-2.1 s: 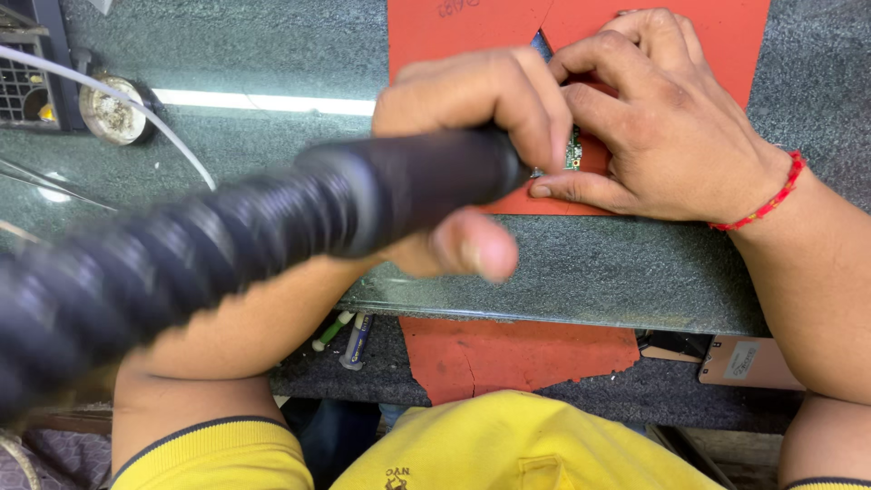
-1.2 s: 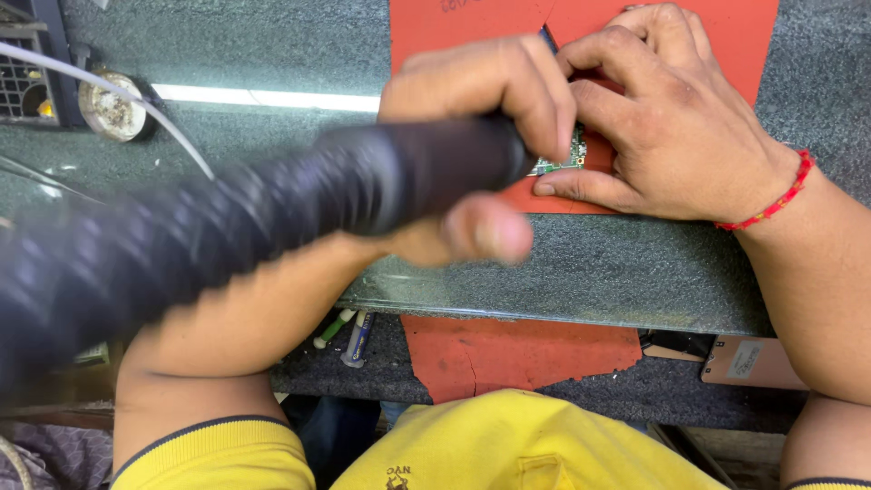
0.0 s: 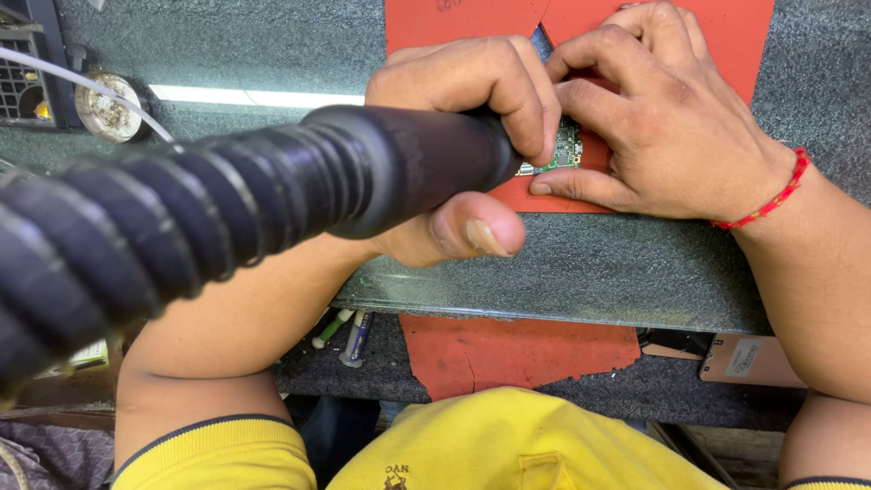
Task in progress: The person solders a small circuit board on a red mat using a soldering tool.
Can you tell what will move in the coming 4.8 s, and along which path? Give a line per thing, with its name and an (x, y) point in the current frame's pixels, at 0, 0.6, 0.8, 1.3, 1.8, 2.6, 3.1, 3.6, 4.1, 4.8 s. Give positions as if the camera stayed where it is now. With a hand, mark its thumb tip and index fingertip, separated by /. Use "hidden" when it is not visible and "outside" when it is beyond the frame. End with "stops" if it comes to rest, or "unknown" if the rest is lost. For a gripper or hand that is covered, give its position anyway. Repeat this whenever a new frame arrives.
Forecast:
black hot air gun with ribbed hose: (415, 163) (438, 187) (447, 187) (437, 180) (430, 174) (429, 171) (432, 176) (441, 187) (433, 173) (428, 157)
left hand: (467, 249)/(507, 154) (496, 294)/(508, 185) (501, 291)/(517, 185) (495, 275)/(523, 177) (491, 274)/(513, 168) (501, 266)/(510, 155) (497, 275)/(510, 174) (494, 285)/(511, 182) (503, 273)/(515, 158) (489, 261)/(511, 160)
right hand: (541, 193)/(553, 115) (551, 178)/(555, 114) (551, 176)/(563, 120) (544, 185)/(566, 122) (543, 192)/(561, 113) (543, 193)/(555, 116) (542, 191)/(561, 118) (550, 183)/(557, 115) (545, 191)/(559, 120) (543, 192)/(559, 116)

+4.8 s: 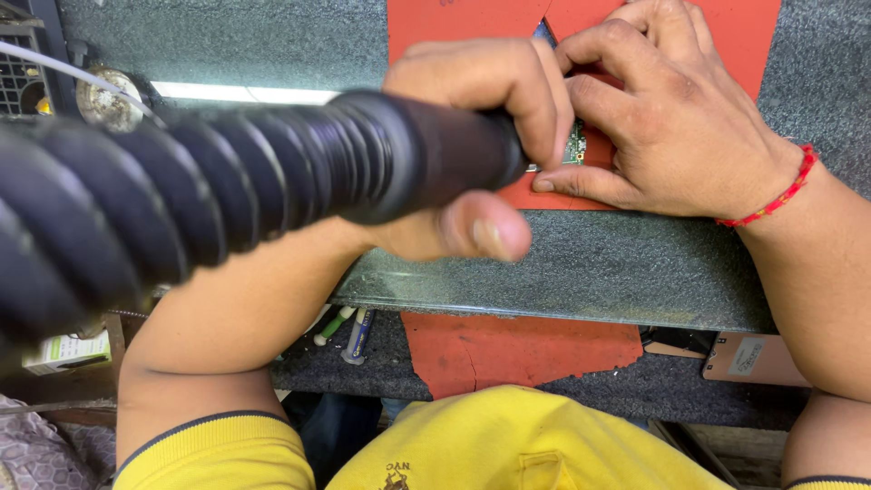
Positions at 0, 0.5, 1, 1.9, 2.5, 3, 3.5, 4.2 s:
black hot air gun with ribbed hose: (429, 152) (407, 144) (423, 177) (425, 177) (424, 145) (405, 155) (418, 190) (405, 158)
left hand: (490, 257)/(513, 156) (488, 263)/(503, 158) (488, 291)/(512, 175) (510, 292)/(521, 174) (501, 228)/(519, 135) (491, 253)/(517, 138) (496, 292)/(531, 171) (495, 256)/(508, 141)
right hand: (545, 189)/(561, 112) (542, 207)/(559, 113) (545, 181)/(557, 103) (554, 183)/(554, 103) (554, 187)/(554, 100) (551, 188)/(550, 101) (553, 180)/(554, 98) (552, 189)/(550, 100)

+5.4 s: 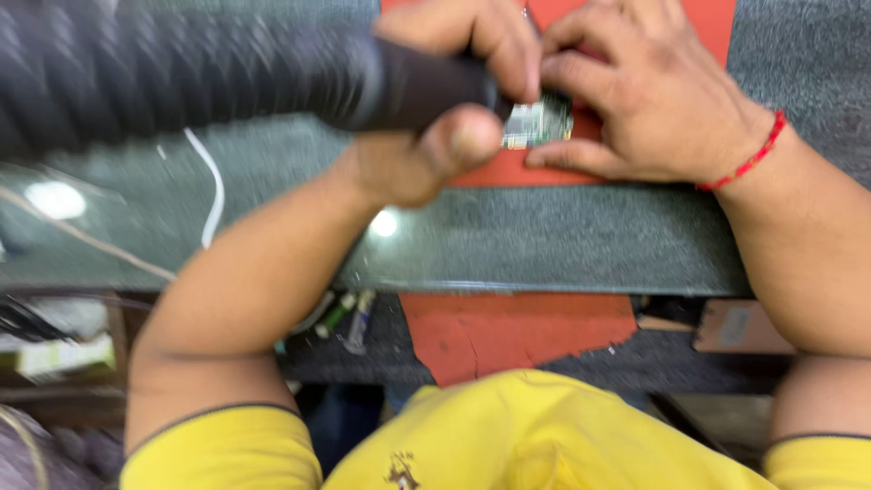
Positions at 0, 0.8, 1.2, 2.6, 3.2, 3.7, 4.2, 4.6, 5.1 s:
black hot air gun with ribbed hose: (415, 90) (408, 79) (417, 84) (450, 97) (431, 104) (445, 98) (434, 77) (434, 83) (428, 95)
left hand: (480, 153)/(503, 98) (484, 129)/(502, 97) (487, 142)/(499, 110) (523, 170)/(507, 140) (494, 181)/(499, 126) (503, 171)/(501, 142) (499, 158)/(499, 127) (500, 149)/(502, 120) (488, 206)/(497, 144)

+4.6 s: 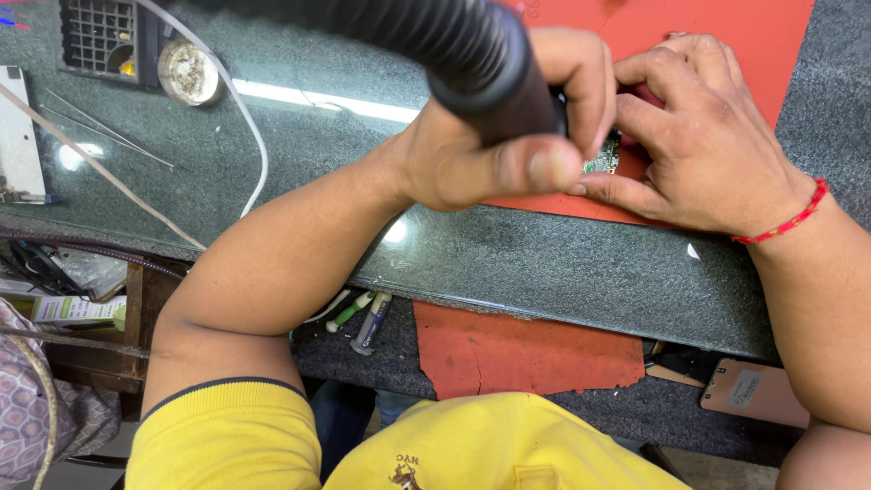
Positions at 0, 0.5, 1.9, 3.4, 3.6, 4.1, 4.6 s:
black hot air gun with ribbed hose: (506, 88) (500, 99) (502, 120) (498, 74) (493, 97) (499, 102) (501, 83)
left hand: (570, 162)/(560, 136) (549, 216)/(552, 159) (553, 209)/(565, 149) (561, 152)/(565, 110) (545, 187)/(562, 130) (568, 159)/(569, 122) (570, 141)/(576, 103)

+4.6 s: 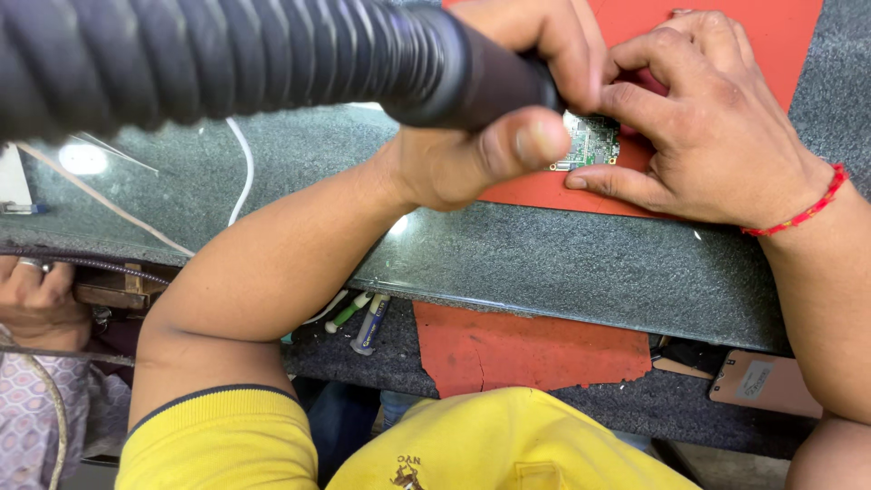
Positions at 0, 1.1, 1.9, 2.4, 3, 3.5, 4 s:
black hot air gun with ribbed hose: (479, 79) (481, 82) (459, 113) (445, 56) (459, 92) (435, 134) (436, 158)
left hand: (553, 144)/(565, 95) (552, 189)/(554, 123) (514, 187)/(553, 127) (500, 117)/(554, 91) (529, 211)/(561, 137) (497, 187)/(565, 116) (497, 252)/(568, 146)
right hand: (575, 191)/(590, 104) (573, 188)/(594, 107) (576, 186)/(593, 111) (580, 187)/(590, 110) (583, 184)/(598, 111) (580, 186)/(596, 113) (582, 174)/(600, 114)

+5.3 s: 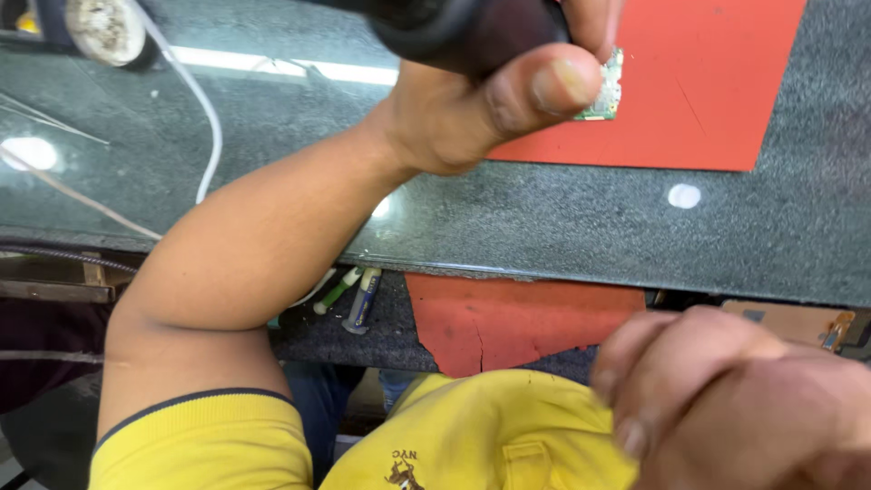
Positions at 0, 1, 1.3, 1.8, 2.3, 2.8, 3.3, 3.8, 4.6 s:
black hot air gun with ribbed hose: (483, 24) (396, 84) (474, 31) (468, 10) (464, 28) outside outside (477, 81) (463, 69)
left hand: (568, 94)/(572, 92) (567, 130)/(552, 126) (624, 69)/(604, 71) (549, 63)/(575, 41) (544, 112)/(574, 57) (525, 49)/(573, 12) (495, 24)/outside (532, 170)/(584, 66) (528, 137)/(568, 62)
right hand: (541, 325)/(526, 294) (736, 463)/(740, 472) (591, 338)/(614, 330) (572, 141)/(585, 49) (589, 141)/(591, 56) stops

